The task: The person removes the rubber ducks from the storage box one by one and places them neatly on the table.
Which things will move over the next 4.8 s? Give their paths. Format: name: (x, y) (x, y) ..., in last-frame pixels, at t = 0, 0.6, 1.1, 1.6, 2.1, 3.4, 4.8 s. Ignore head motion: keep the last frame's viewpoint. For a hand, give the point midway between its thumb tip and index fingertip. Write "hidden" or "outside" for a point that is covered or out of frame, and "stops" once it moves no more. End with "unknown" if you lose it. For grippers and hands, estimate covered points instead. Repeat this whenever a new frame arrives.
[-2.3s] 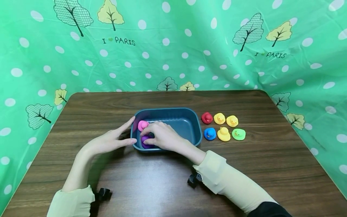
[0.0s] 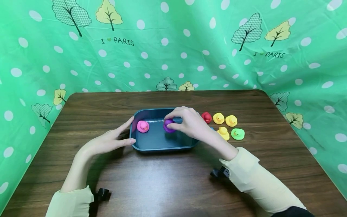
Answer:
purple rubber duck: (170, 126) (185, 123) (195, 123) (205, 125) (211, 130) (210, 147) (211, 148)
right hand: (170, 124) (186, 120) (198, 119) (208, 123) (215, 129) (214, 146) (206, 126)

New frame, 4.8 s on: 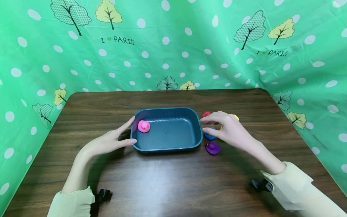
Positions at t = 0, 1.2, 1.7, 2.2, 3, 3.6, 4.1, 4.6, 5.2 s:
pink rubber duck: (144, 126) (144, 126) (144, 126) (144, 126) (144, 126) (144, 126) (144, 127) (145, 126) (154, 125)
right hand: (208, 127) (173, 118) (162, 121) (151, 124) (146, 124) (145, 126) (146, 127) (147, 126) (157, 125)

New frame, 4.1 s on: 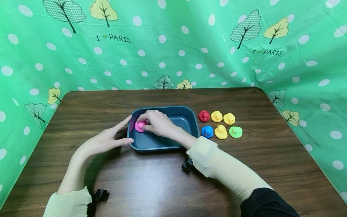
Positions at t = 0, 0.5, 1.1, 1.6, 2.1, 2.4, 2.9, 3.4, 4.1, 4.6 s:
pink rubber duck: (140, 126) (142, 126) (151, 124) (161, 122) (170, 121) (173, 119) (183, 117) (198, 117) (211, 123) (217, 132)
right hand: (143, 126) (144, 125) (154, 124) (164, 122) (174, 121) (177, 120) (188, 118) (204, 117) (218, 125) (224, 133)

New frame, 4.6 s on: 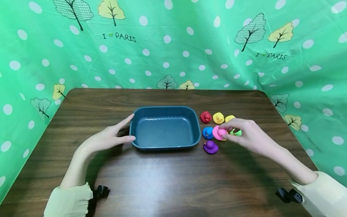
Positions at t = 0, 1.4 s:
pink rubber duck: (220, 133) (226, 147)
right hand: (226, 134) (232, 150)

